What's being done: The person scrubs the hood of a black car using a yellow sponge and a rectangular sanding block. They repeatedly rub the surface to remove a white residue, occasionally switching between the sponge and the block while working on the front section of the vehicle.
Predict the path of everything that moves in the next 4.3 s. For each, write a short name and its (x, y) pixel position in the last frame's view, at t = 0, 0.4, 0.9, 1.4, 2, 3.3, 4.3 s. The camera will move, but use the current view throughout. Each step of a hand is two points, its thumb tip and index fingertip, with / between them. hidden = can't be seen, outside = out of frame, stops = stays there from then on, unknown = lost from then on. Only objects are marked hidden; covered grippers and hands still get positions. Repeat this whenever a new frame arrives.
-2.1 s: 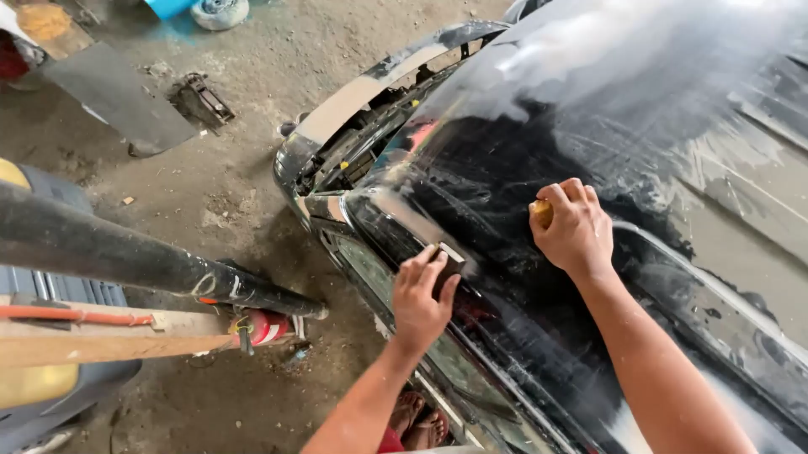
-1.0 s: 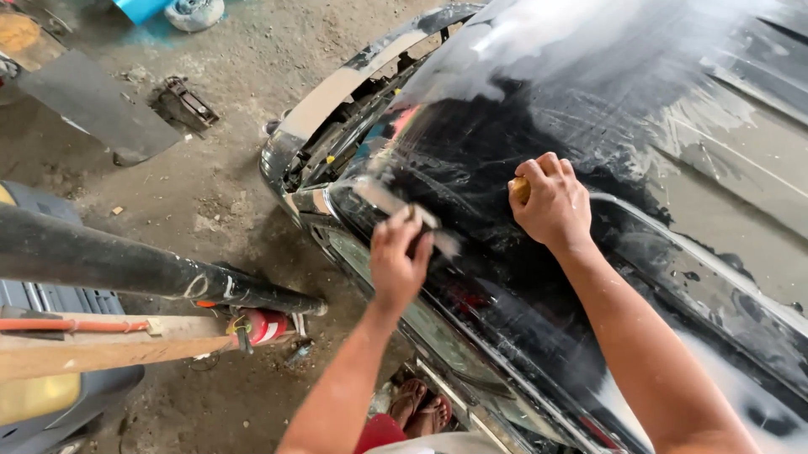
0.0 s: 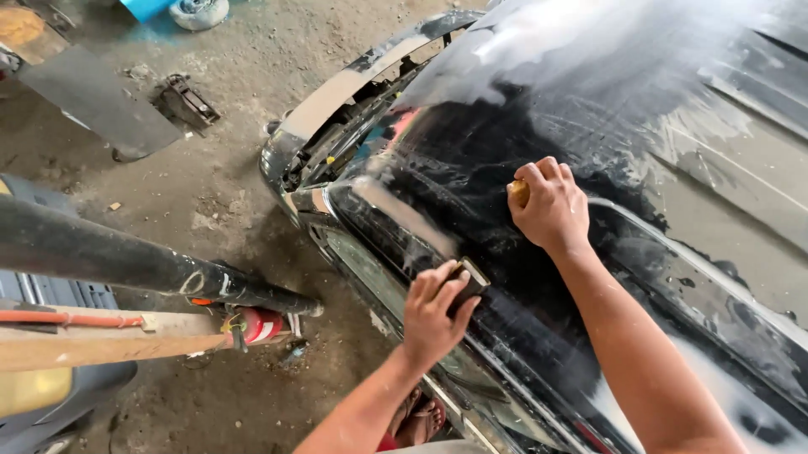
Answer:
yellow sponge: (519, 192) (519, 193) (517, 194) (517, 191) (520, 187) hidden (413, 300)
sandpaper-wrapped rectangular sanding block: (465, 282) (422, 254) (359, 180) (364, 205) (343, 183) (361, 184) (357, 291)
left hand: (480, 296)/(471, 280) (438, 263)/(426, 251) (376, 178)/(364, 173) (377, 210)/(367, 207) (356, 179)/(346, 177) (371, 184)/(364, 180) (370, 289)/(364, 274)
right hand: (511, 194)/(521, 181) (511, 194)/(519, 182) (509, 196)/(519, 183) (510, 195)/(518, 181) (498, 194)/(514, 154) (385, 141)/(378, 172) (388, 312)/(391, 286)

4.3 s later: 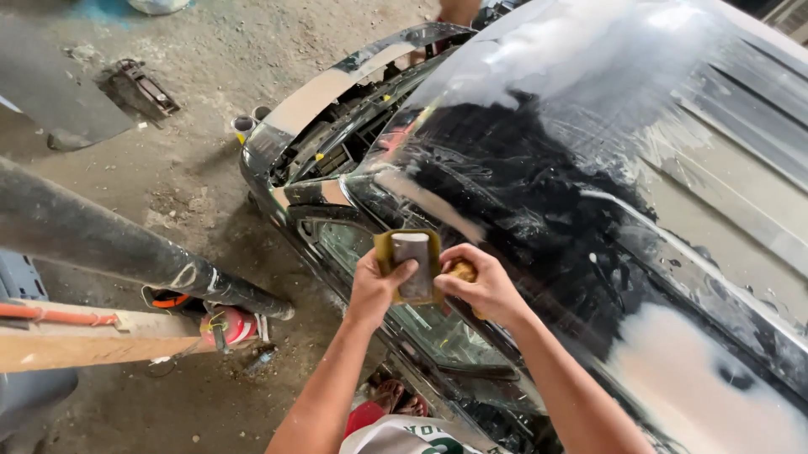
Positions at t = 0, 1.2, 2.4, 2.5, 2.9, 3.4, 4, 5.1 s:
yellow sponge: (462, 274) (445, 211) (604, 206) stops
sandpaper-wrapped rectangular sanding block: (410, 265) (509, 244) (576, 266) (576, 265) (574, 263) (576, 263) (569, 257) (411, 212)
left hand: (425, 263)/(415, 250) (451, 234)/(448, 205) (387, 171)/(371, 158) (393, 175)/(371, 164) (407, 192)/(388, 173) (483, 250)/(463, 210) (462, 224)/(451, 191) (352, 196)/(360, 206)
right hand: (437, 286)/(437, 262) (504, 272)/(510, 240) (564, 282)/(581, 258) (564, 282)/(581, 258) (565, 281)/(579, 255) (566, 283)/(579, 257) (558, 274)/(570, 250) (412, 235)/(405, 215)

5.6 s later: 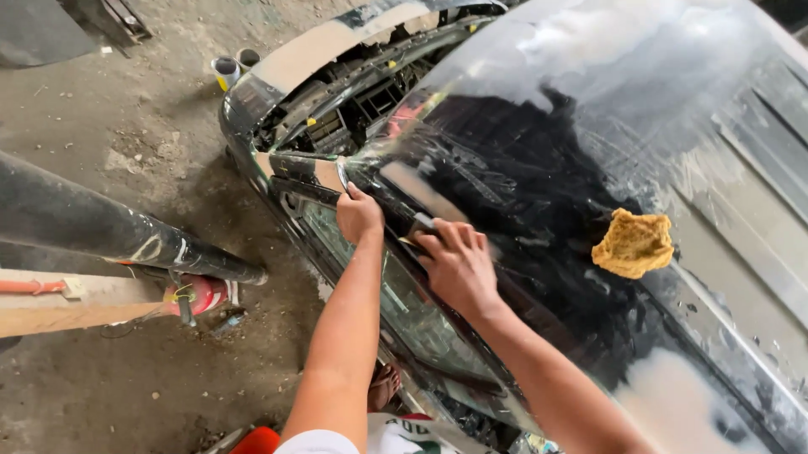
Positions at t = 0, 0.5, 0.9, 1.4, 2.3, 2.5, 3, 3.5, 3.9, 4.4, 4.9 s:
sandpaper-wrapped rectangular sanding block: (419, 232) (438, 232) (429, 241) (445, 215) (480, 194) (393, 203) (398, 205) (423, 234) (438, 195) (441, 236) (407, 208)
right hand: (416, 257)/(417, 238) (436, 256)/(436, 232) (431, 267)/(428, 247) (443, 240)/(445, 216) (474, 215)/(479, 189) (394, 224)/(389, 201) (395, 229)/(393, 204) (426, 259)/(425, 236) (434, 222)/(432, 199) (448, 260)/(439, 236) (415, 233)/(405, 215)

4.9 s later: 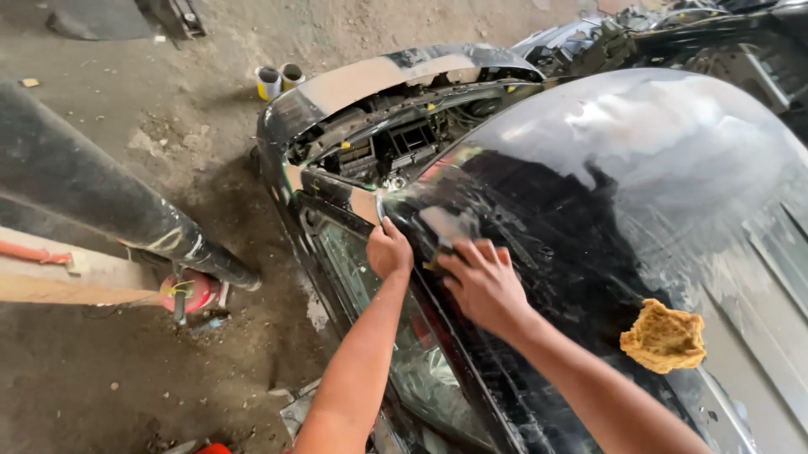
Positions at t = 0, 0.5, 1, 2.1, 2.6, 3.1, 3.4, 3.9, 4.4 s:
sandpaper-wrapped rectangular sanding block: (446, 259) (420, 193) (430, 205) (439, 204) (449, 205) (409, 200) (430, 204) (420, 213) (470, 231)
right hand: (449, 284)/(442, 265) (416, 209)/(413, 195) (427, 220)/(424, 207) (435, 220)/(438, 202) (446, 221)/(449, 202) (402, 218)/(405, 201) (423, 225)/(427, 203) (414, 232)/(418, 212) (463, 246)/(470, 225)

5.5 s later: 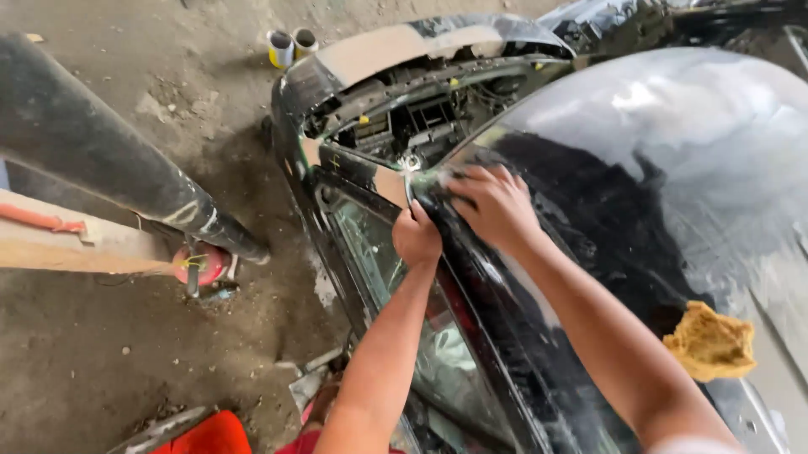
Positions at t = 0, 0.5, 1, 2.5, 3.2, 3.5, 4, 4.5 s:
sandpaper-wrapped rectangular sanding block: (456, 187) (494, 225) (465, 184) (474, 163) (465, 169) (483, 190) (496, 213) (516, 297)
right hand: (457, 204)/(445, 187) (492, 248)/(483, 227) (463, 198)/(458, 181) (474, 174)/(473, 160) (463, 184)/(462, 165) (477, 206)/(474, 191) (487, 229)/(487, 206) (516, 325)/(513, 306)

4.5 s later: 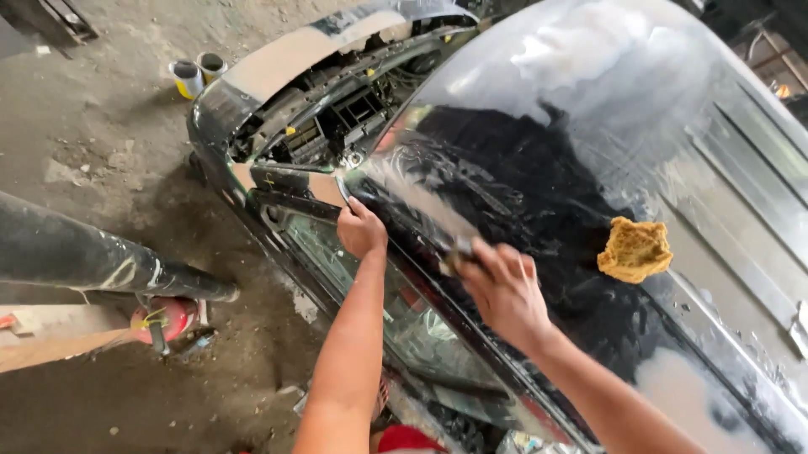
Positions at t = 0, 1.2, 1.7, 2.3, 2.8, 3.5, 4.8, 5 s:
sandpaper-wrapped rectangular sanding block: (461, 259) (507, 278) (510, 294) (469, 212) (500, 202) (434, 212) (472, 235) (471, 231)
right hand: (468, 284)/(460, 267) (511, 306)/(507, 287) (511, 316)/(502, 305) (465, 238)/(459, 212) (497, 220)/(493, 195) (432, 239)/(425, 216) (468, 253)/(459, 229) (470, 253)/(459, 229)

